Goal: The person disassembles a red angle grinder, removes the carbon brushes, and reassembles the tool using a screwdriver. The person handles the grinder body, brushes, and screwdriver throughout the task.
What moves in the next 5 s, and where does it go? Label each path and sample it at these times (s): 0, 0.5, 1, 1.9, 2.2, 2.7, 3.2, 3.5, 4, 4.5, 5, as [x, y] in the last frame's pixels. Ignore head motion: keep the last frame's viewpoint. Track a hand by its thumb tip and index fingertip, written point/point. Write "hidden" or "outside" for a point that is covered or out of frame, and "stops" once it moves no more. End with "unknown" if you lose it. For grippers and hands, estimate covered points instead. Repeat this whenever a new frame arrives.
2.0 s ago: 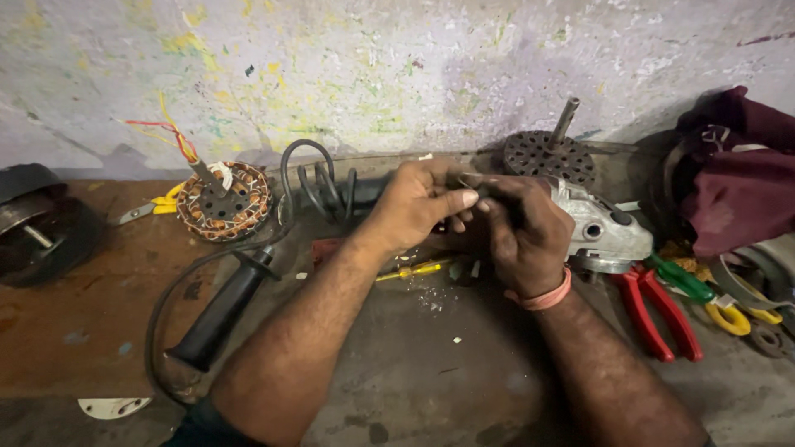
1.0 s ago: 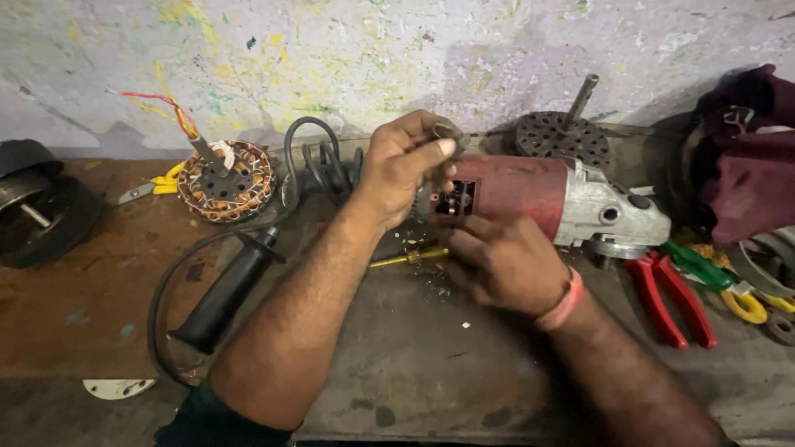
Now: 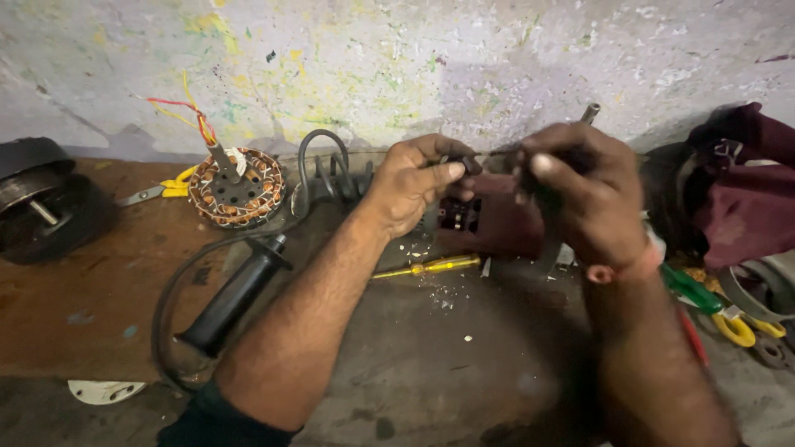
small carbon brush: [468, 164] [477, 172] [482, 177] [479, 179] [481, 181] [477, 179] [477, 180] [476, 179] [475, 183] [477, 188] [470, 180]
green sandpaper strip: [547, 217] [511, 243] [493, 237] [499, 224] [500, 225] hidden hidden hidden [511, 191] [505, 201] [497, 211]
left hand: [459, 168]/[468, 155] [468, 174]/[470, 162] [474, 180]/[477, 169] [469, 180]/[471, 171] [468, 180]/[470, 173] [467, 179]/[469, 171] [467, 182]/[469, 173] [464, 178]/[467, 171] [467, 184]/[471, 177] [468, 186]/[472, 179] [460, 177]/[467, 168]
right hand: [534, 164]/[530, 154] [502, 163]/[507, 161] [496, 159]/[498, 164] [495, 172]/[497, 175] [497, 166]/[498, 170] [492, 174]/[493, 170] [487, 168]/[493, 172] [488, 178]/[497, 180] [486, 174]/[494, 178] [497, 166]/[501, 172] [501, 177]/[506, 183]

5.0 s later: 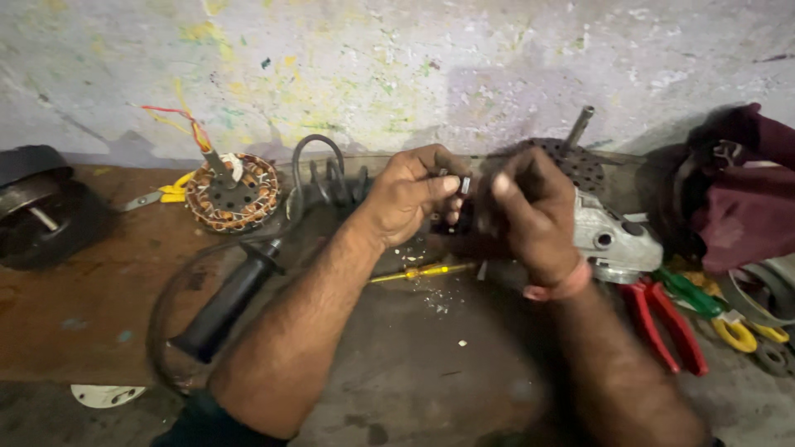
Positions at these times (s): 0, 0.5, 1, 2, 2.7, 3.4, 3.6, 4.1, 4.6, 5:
yellow screwdriver: [420, 272] [420, 272] [420, 272] [420, 272] [420, 272] [411, 269] [538, 181] [500, 163] [458, 127] [457, 124]
small carbon brush: [463, 185] [471, 188] [475, 198] [440, 202] [436, 198] [404, 164] [409, 180] [456, 223] [452, 206] [448, 208]
green sandpaper strip: [489, 217] [451, 298] stops
left hand: [454, 183]/[461, 174] [458, 187]/[464, 158] [464, 197]/[474, 150] [433, 205]/[444, 196] [439, 199]/[436, 181] [402, 165]/[401, 154] [415, 176]/[411, 171] [457, 229]/[455, 218] [443, 200]/[438, 193] [443, 204]/[439, 185]
right hand: [492, 182]/[499, 188] [497, 197]/[497, 182] [496, 176]/[489, 178] [527, 159]/[527, 160] [493, 185]/[500, 181] [464, 281]/[457, 268] [513, 225]/[507, 203] [475, 195]/[480, 172] [462, 211]/[469, 204] [463, 217]/[474, 208]

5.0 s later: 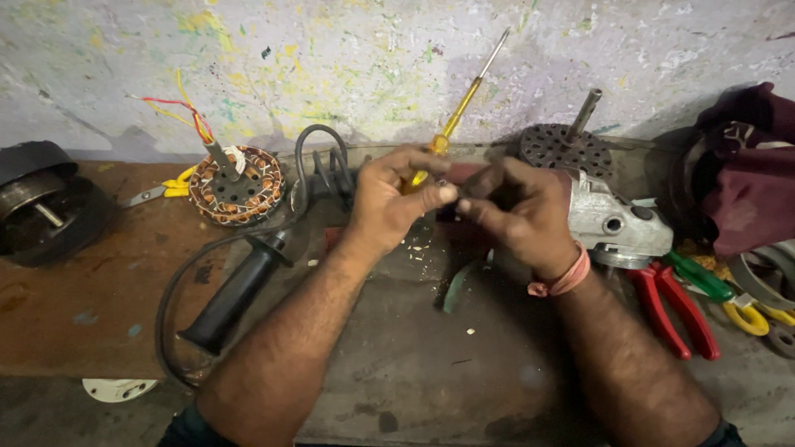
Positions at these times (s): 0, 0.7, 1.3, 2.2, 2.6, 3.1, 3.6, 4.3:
yellow screwdriver: [461, 109] [476, 132] [472, 127] [472, 129] [438, 150] [385, 235] [401, 241] [395, 248]
left hand: [447, 191]/[443, 172] [457, 199]/[458, 187] [450, 198]/[449, 178] [454, 201]/[449, 177] [412, 189]/[409, 146] [357, 262]/[358, 237] [367, 275]/[381, 242] [374, 270]/[370, 249]
right hand: [467, 204]/[478, 195] [469, 201]/[468, 176] [480, 200]/[463, 182] [471, 194]/[473, 171] [498, 182]/[500, 175] [506, 173]/[511, 171] [500, 175]/[506, 173] [500, 176]/[507, 174]

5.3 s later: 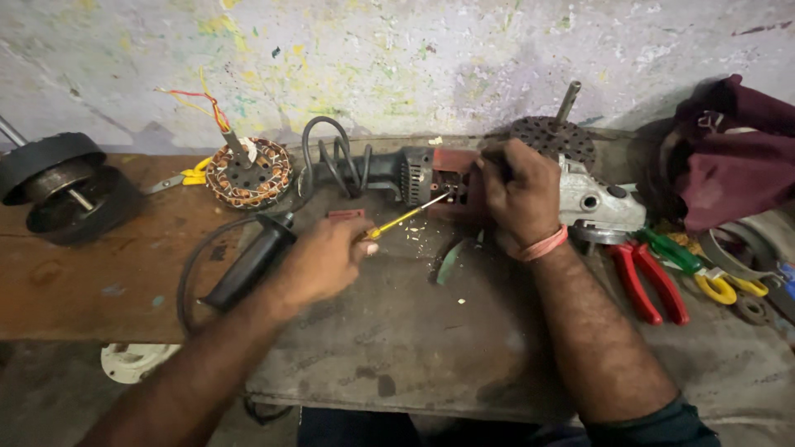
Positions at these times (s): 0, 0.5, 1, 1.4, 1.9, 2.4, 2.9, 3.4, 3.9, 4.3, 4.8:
yellow screwdriver: [394, 223] [396, 227] [395, 228] [398, 228] [396, 229] [392, 229] [388, 225] [375, 246] [341, 247] stops
left hand: [374, 248]/[373, 236] [374, 248]/[378, 238] [373, 248]/[380, 240] [370, 256]/[375, 229] [371, 256]/[374, 228] [372, 255]/[371, 228] [368, 246]/[371, 223] [361, 256]/[361, 218] [450, 227]/[443, 186] [453, 227]/[452, 191] [452, 226]/[453, 200]
right hand: [484, 159]/[489, 156] [484, 162]/[488, 157] [481, 165]/[486, 159] [485, 173]/[479, 165] [461, 225]/[451, 184] [459, 227]/[449, 188] [463, 221]/[453, 195] [466, 219]/[455, 193] [470, 218]/[459, 195] [470, 218]/[454, 194] [476, 234]/[452, 209]

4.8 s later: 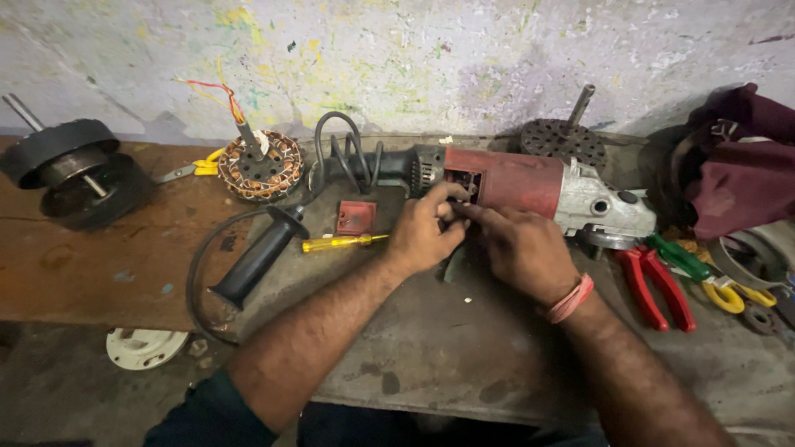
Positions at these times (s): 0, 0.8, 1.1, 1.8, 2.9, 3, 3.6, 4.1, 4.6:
right hand: [487, 233]/[463, 207] [487, 193]/[489, 183] [471, 186]/[479, 179] [463, 190]/[467, 185] [469, 200]/[457, 185] [470, 202]/[460, 186] [474, 195]/[464, 181] [470, 192]/[459, 180] [469, 229]/[461, 186]

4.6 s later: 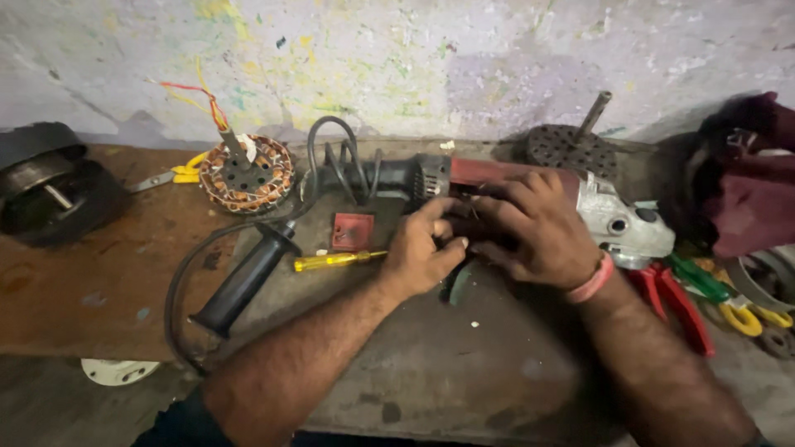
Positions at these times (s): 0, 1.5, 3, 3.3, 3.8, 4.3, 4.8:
left hand: [460, 242]/[461, 209] [458, 236]/[459, 210] [449, 234]/[453, 204] [452, 230]/[459, 193] [459, 197]/[455, 186] [454, 195]/[449, 191] [465, 218]/[459, 208]
right hand: [476, 248]/[468, 203] [490, 211]/[479, 198] [494, 220]/[494, 204] [462, 222]/[471, 210] [537, 174]/[545, 166] [495, 203]/[508, 180] [475, 226]/[492, 177]

